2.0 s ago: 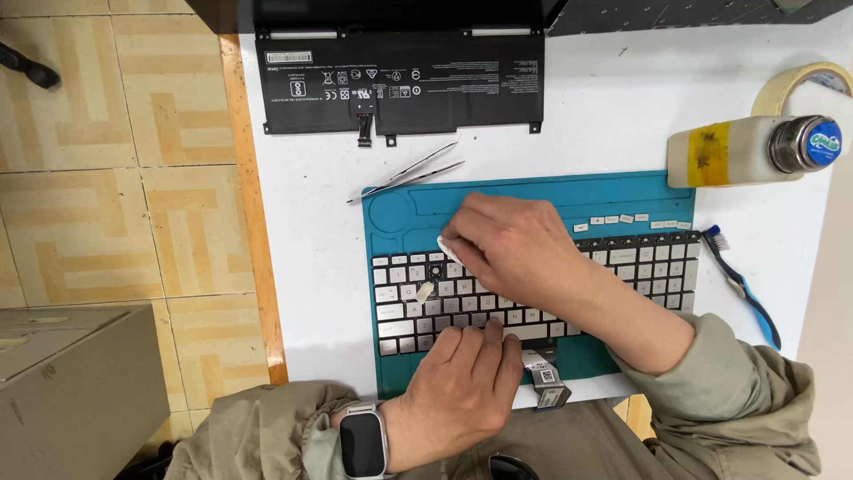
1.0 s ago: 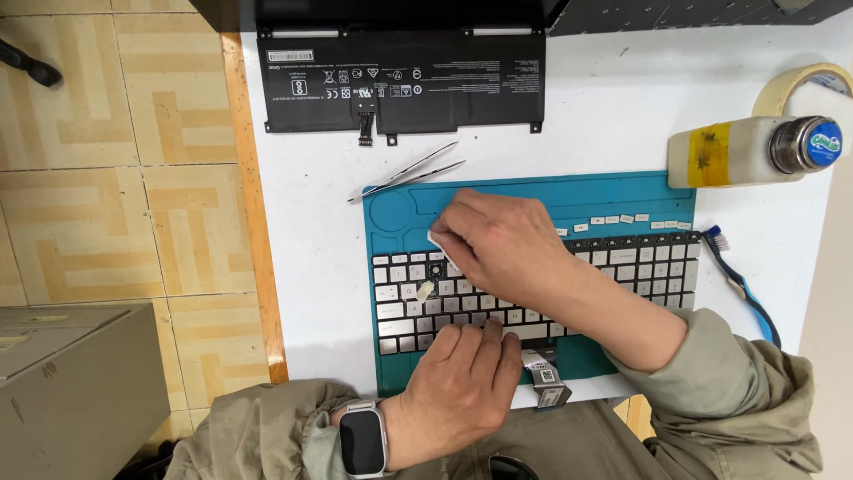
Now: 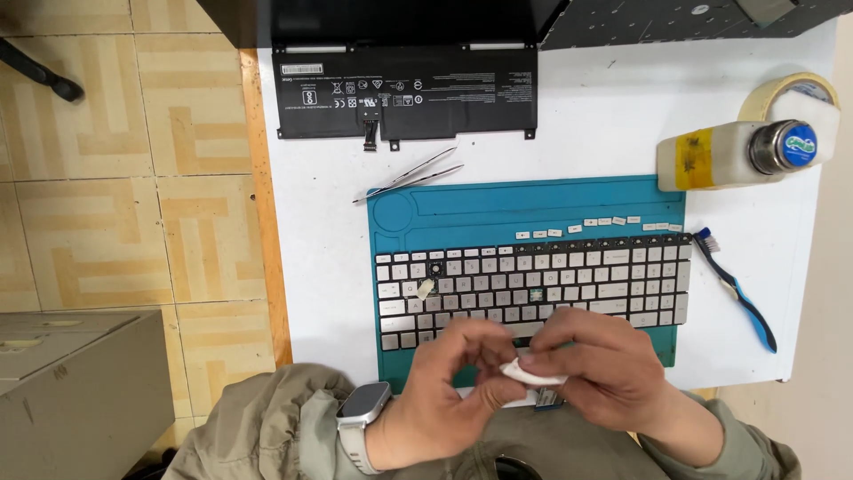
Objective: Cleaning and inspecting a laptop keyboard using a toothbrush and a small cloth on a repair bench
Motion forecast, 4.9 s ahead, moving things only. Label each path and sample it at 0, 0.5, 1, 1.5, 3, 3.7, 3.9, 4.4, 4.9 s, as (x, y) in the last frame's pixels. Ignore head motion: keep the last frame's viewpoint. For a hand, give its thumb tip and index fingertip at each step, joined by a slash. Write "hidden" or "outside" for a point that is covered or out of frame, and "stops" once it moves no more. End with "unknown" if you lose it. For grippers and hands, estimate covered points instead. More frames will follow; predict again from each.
small white cloth: (530, 375) (541, 388) (414, 260) (405, 256) (442, 356) (433, 248) (430, 238) (422, 237) (402, 244)
left hand: (522, 384)/(509, 341) (510, 381)/(495, 370) (408, 369)/(394, 331) (403, 361)/(394, 332) (439, 373)/(443, 358) (420, 251)/(426, 241) (422, 241)/(418, 233) (418, 240)/(414, 234) (400, 249)/(394, 246)
right hand: (547, 363)/(526, 366) (523, 396)/(529, 380) (448, 251)/(422, 261) (418, 257)/(411, 254) (452, 361)/(449, 356) (674, 336)/(672, 331) (662, 336)/(661, 335) (656, 332)/(654, 331) (653, 333)/(654, 330)

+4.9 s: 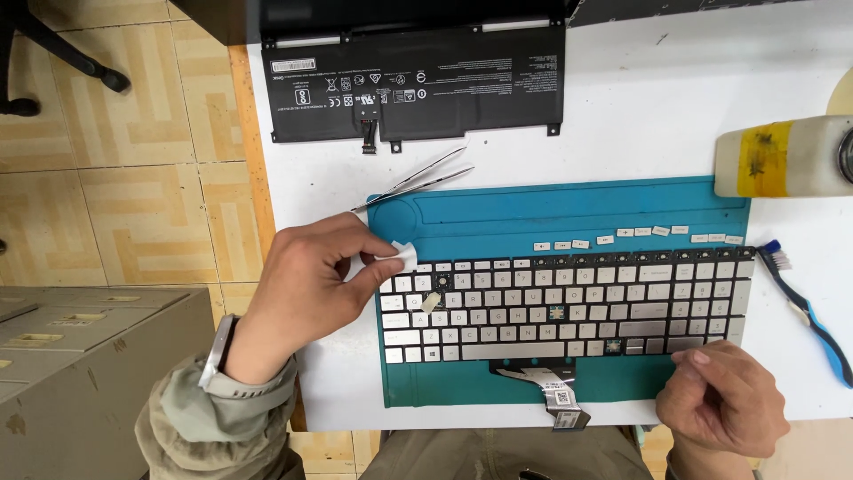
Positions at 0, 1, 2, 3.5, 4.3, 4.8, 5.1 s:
small white cloth: (404, 256) (410, 259) (388, 256) (383, 265) (385, 263) (391, 255) (341, 270)
left hand: (401, 261)/(395, 258) (409, 262)/(398, 265) (379, 249)/(371, 264) (382, 262)/(367, 271) (375, 256)/(366, 269) (384, 253)/(372, 265) (331, 267)/(322, 274)
right hand: (697, 360)/(699, 356) (690, 349)/(692, 346) (697, 343)/(695, 343) (708, 350)/(705, 348) stops

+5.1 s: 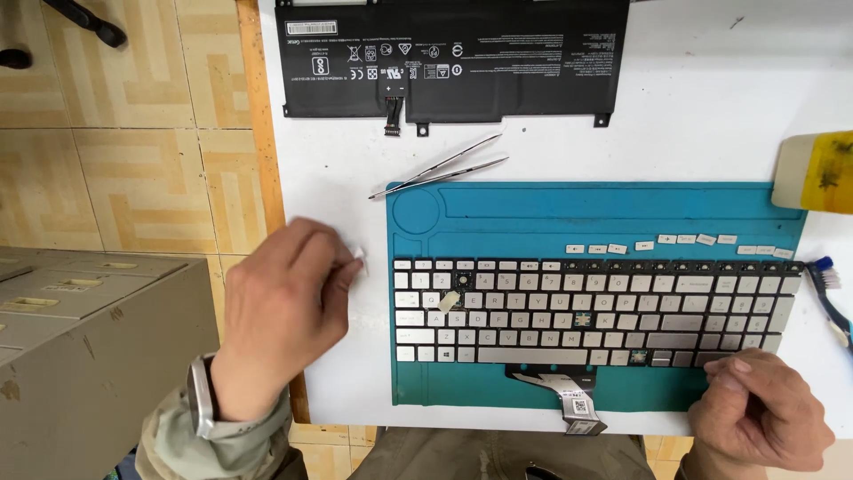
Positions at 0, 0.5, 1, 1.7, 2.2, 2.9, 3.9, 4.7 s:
small white cloth: (357, 260) hidden hidden hidden hidden hidden hidden (555, 259)
left hand: (347, 256)/(337, 264) (337, 288)/(400, 265) (336, 286)/(419, 258) (330, 277)/(408, 257) (339, 282)/(422, 259) (302, 296)/(388, 266) (297, 309)/(391, 273) (536, 255)/(561, 262)
right hand: (738, 360)/(736, 359) (738, 361)/(737, 359) (738, 360)/(739, 362) (737, 365)/(741, 361) (744, 368)/(744, 366) (741, 365)/(743, 364) (753, 371)/(756, 370) (755, 375)/(756, 375)

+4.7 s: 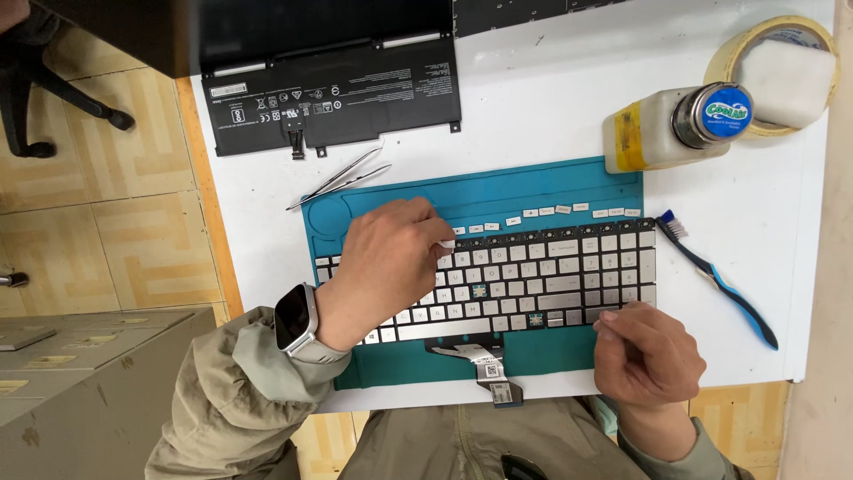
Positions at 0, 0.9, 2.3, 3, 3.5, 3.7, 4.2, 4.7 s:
small white cloth: (446, 245) (407, 216) (399, 212) (399, 212) (399, 212) (399, 212) (399, 212) hidden
left hand: (422, 241)/(444, 245) (393, 216)/(404, 210) (240, 357)/(225, 334) (242, 339)/(259, 343) (258, 326)/(271, 322) (253, 328)/(262, 318) (249, 319)/(233, 328) (185, 476)/(183, 472)
right hand: (612, 319)/(610, 318) (618, 317)/(611, 316) (705, 348)/(688, 335) (732, 345)/(721, 324) (733, 338)/(719, 320) (727, 335)/(713, 318) outside outside

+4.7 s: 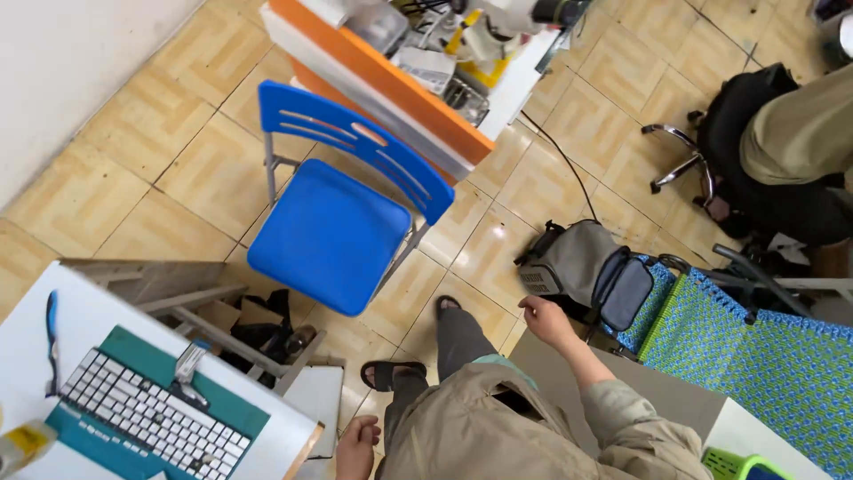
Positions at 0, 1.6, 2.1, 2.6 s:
right hand: (529, 310)/(520, 306) outside outside outside

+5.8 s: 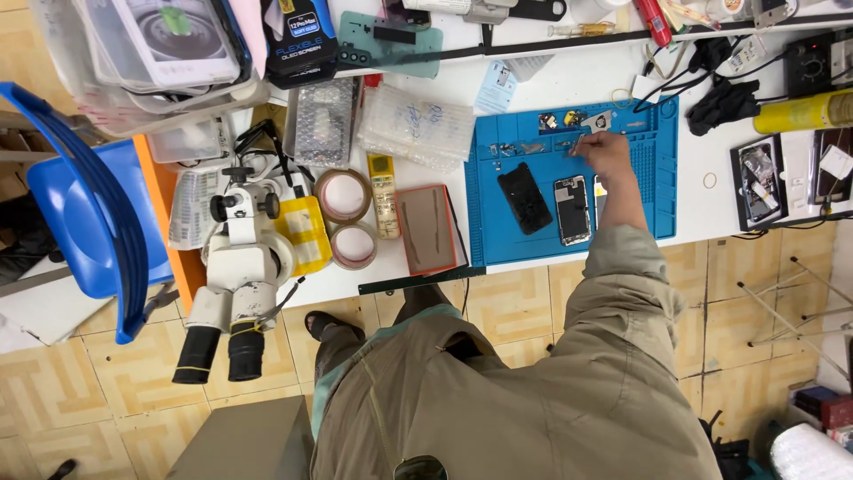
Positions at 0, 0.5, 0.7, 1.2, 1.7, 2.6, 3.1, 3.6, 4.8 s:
small thin metal blade: (576, 145) (405, 272) (297, 351) outside outside outside outside hidden hidden
right hand: (572, 147)/(575, 141) (606, 134)/(607, 137) (527, 312)/(543, 309) outside outside outside outside outside outside

